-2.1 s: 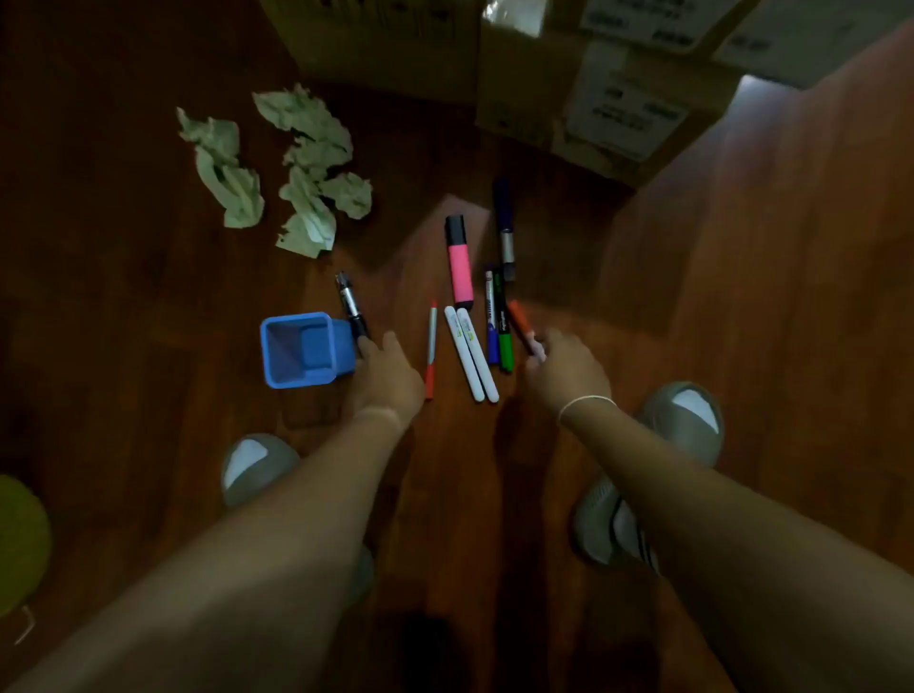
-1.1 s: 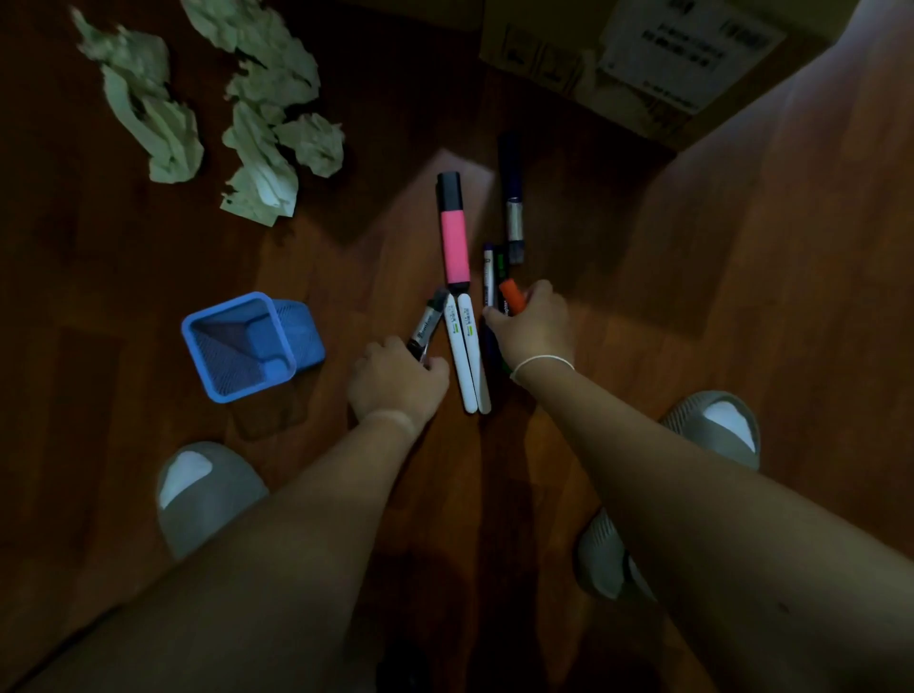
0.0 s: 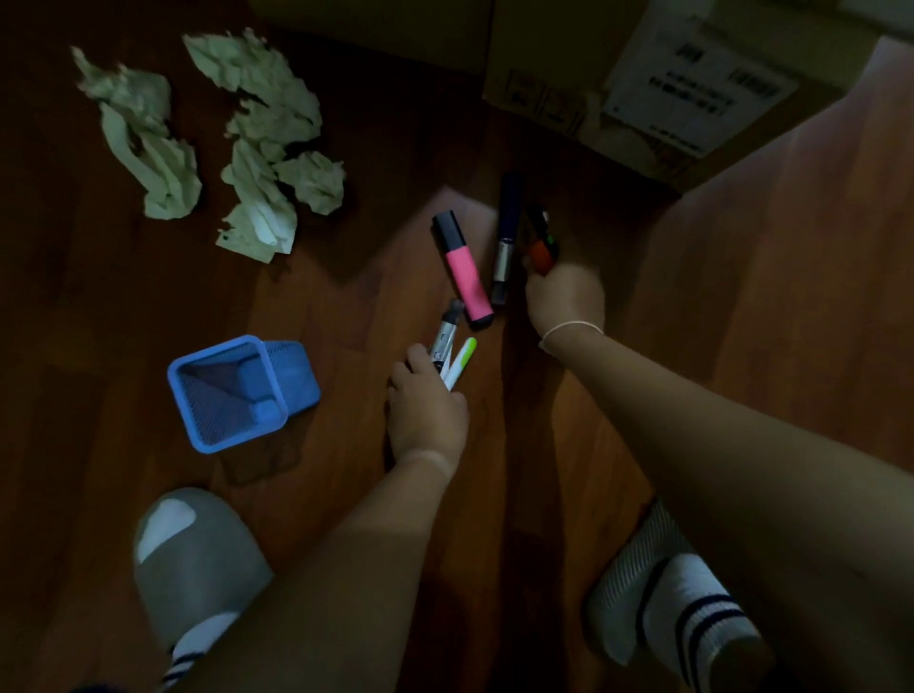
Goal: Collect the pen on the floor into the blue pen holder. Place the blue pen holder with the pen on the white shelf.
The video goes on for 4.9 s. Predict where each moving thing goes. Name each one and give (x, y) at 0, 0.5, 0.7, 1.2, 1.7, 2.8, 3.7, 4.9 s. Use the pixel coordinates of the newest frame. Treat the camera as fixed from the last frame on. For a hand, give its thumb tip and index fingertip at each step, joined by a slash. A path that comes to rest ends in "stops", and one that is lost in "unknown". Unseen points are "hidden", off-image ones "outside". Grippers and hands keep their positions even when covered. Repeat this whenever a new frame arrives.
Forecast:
bunch of white, black and red pens: (448, 360) (380, 315) (370, 292) (264, 282) (187, 453) (186, 403) hidden hidden
bunch of colored markers: (540, 250) (508, 220) (487, 210) (469, 321) (303, 450) (212, 415) hidden hidden
blue pen holder: (240, 391) (240, 391) (240, 391) (240, 391) (240, 391) (241, 400) outside hidden
left hand: (450, 392)/(422, 348) (399, 329)/(374, 312) (396, 303)/(371, 286) (304, 301)/(278, 282) (229, 449)/(225, 452) (131, 388)/(169, 398) unknown
right hand: (531, 264)/(555, 233) (486, 231)/(515, 225) (461, 224)/(495, 198) (451, 354)/(476, 334) (243, 486)/(279, 465) (210, 384)/(198, 422) outside unknown

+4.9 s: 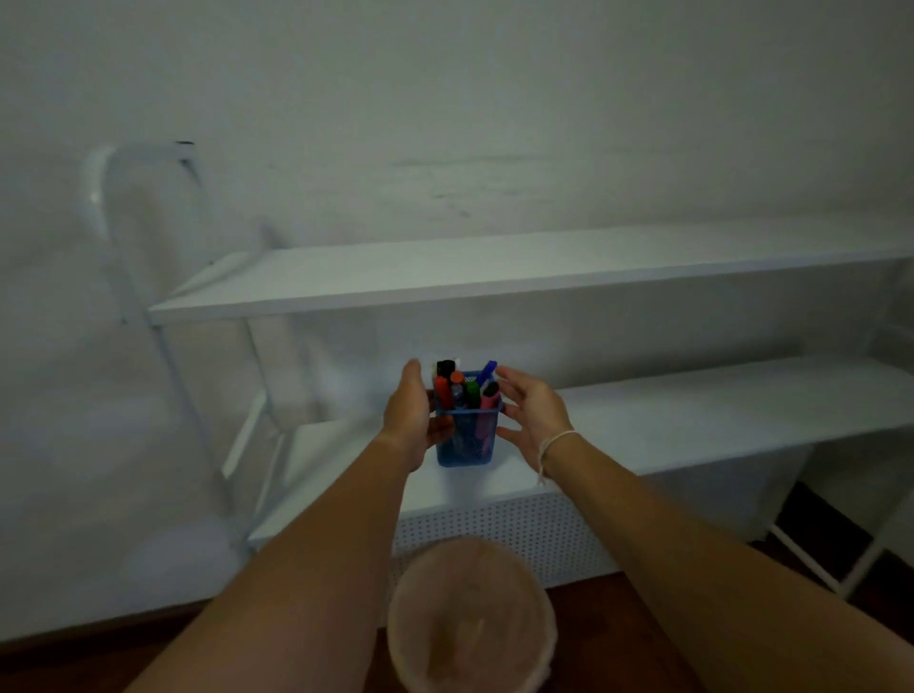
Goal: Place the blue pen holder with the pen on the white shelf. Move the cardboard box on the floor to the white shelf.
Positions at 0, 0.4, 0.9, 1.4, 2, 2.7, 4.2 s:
blue pen holder: (466, 427) (344, 443) (308, 430) stops
left hand: (417, 359)/(453, 387) (292, 387)/(333, 405) (258, 380)/(297, 387) (255, 390)/(278, 395) (608, 328)/(610, 339) outside outside
right hand: (499, 377)/(486, 373) (368, 399)/(358, 396) (329, 390)/(320, 391) (349, 373)/(357, 374) (789, 358)/(765, 353) outside outside

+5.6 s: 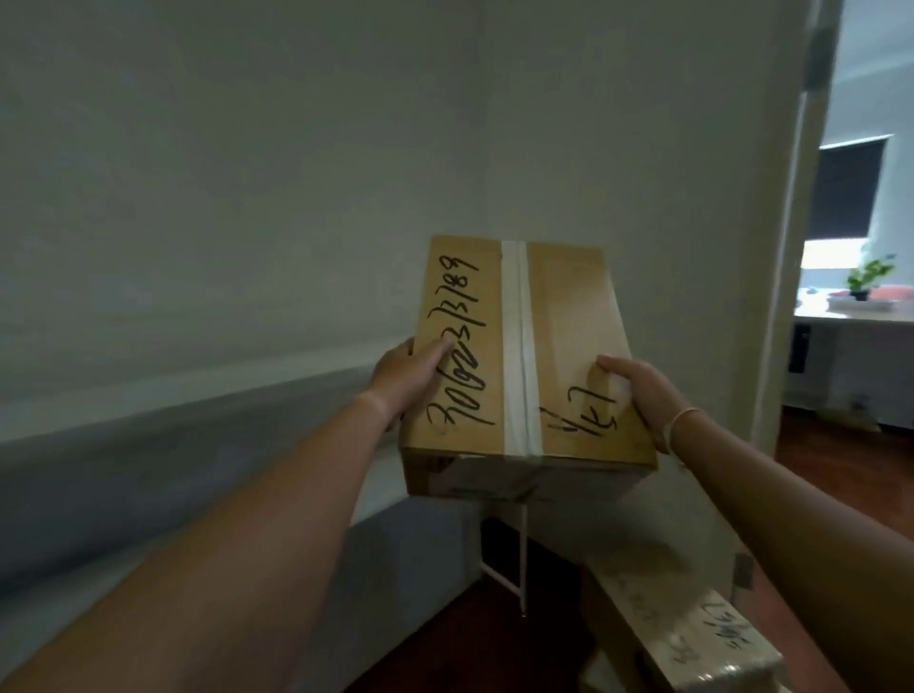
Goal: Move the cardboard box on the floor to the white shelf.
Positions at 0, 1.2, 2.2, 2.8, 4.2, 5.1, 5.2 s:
cardboard box with white tape and handwriting: (524, 364) outside outside stops
left hand: (450, 333)/(449, 347) outside outside (373, 308)/(350, 281) (643, 593)/(610, 578) (630, 598)/(608, 601) (629, 596)/(608, 600)
right hand: (595, 358)/(590, 363) outside outside/(19, 335) (492, 311)/(494, 340) (724, 610)/(742, 603) (696, 604)/(702, 613) (697, 605)/(700, 611)

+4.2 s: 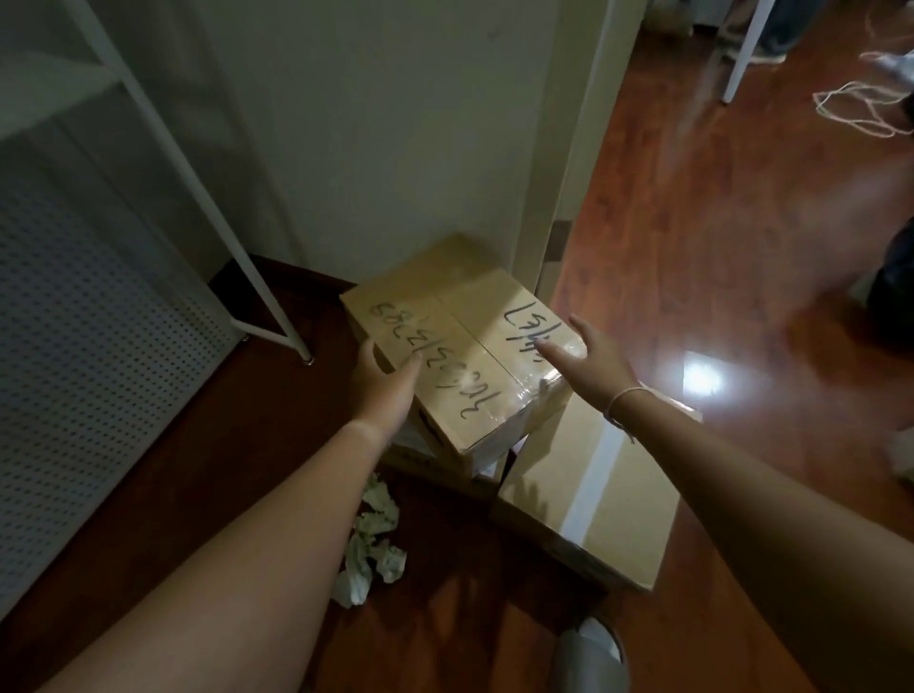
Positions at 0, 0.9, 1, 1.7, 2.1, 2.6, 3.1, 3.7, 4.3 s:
cardboard box with clear tape and handwriting: (464, 347) (471, 373) (470, 382) outside hidden hidden hidden hidden hidden
left hand: (418, 350)/(370, 333) (412, 341)/(387, 347) (407, 343)/(383, 350) unknown
right hand: (539, 341)/(564, 313) (502, 318)/(509, 321) (503, 323)/(507, 324) unknown

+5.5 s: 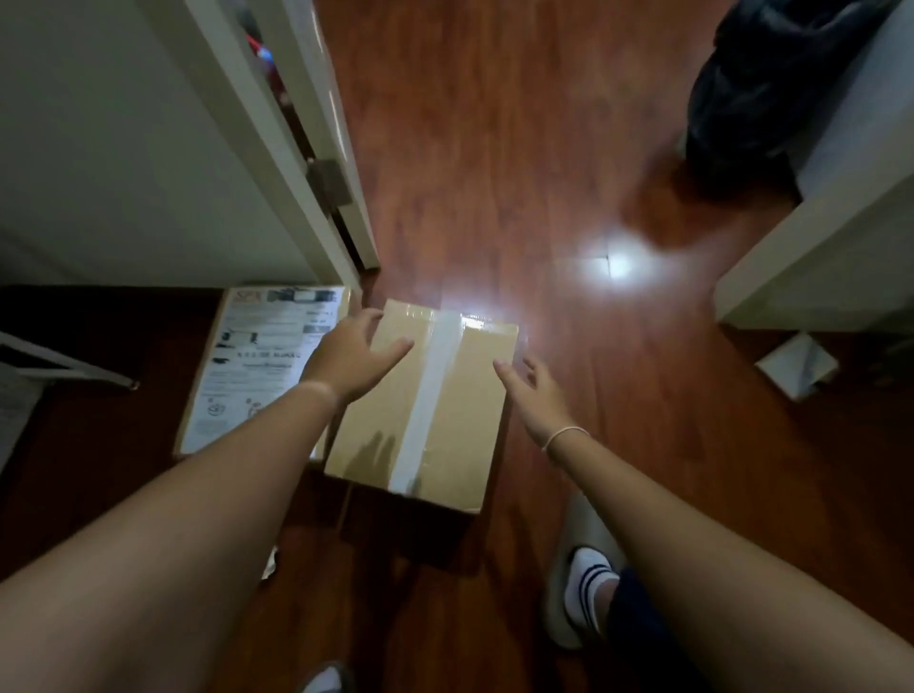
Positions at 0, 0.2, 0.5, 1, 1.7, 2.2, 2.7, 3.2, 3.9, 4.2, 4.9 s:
plain cardboard box with white tape: (426, 404) (426, 404) (430, 398) (449, 354) hidden hidden hidden hidden hidden hidden hidden
left hand: (410, 340)/(383, 314) (410, 361)/(378, 342) (398, 370)/(366, 361) (401, 309)/(371, 298) unknown
right hand: (497, 364)/(521, 357) (486, 385)/(516, 378) (479, 393)/(504, 390) (519, 340)/(522, 341) unknown

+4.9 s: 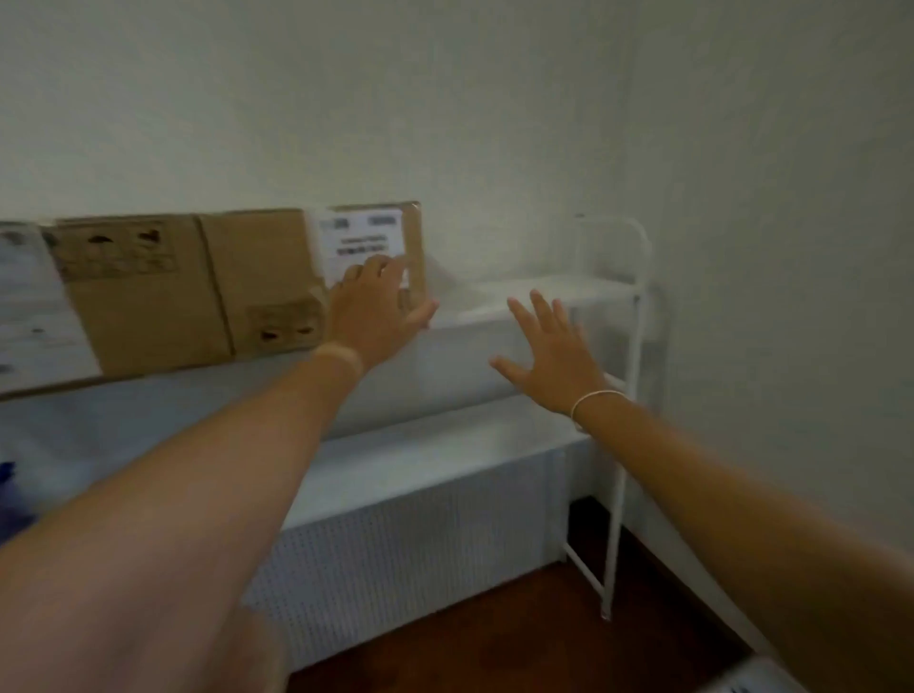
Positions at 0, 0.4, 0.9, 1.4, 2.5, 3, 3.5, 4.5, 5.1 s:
cardboard box with large SPX label: (753, 679) (753, 679) (753, 679) (753, 679) outside (744, 613) (785, 468) (598, 282) (516, 263)
left hand: (434, 299)/(406, 264) (640, 419)/(606, 377) (766, 519)/(711, 461) (798, 681)/(750, 637) outside (686, 580)/(675, 589) (720, 437)/(675, 432) (533, 145)/(541, 193) (515, 208)/(453, 196)
right hand: (494, 355)/(514, 294) (704, 476)/(730, 419) (842, 583)/(876, 521) outside outside (813, 615)/(803, 620) outside/(909, 437) (742, 156)/(678, 189) (616, 173)/(590, 186)

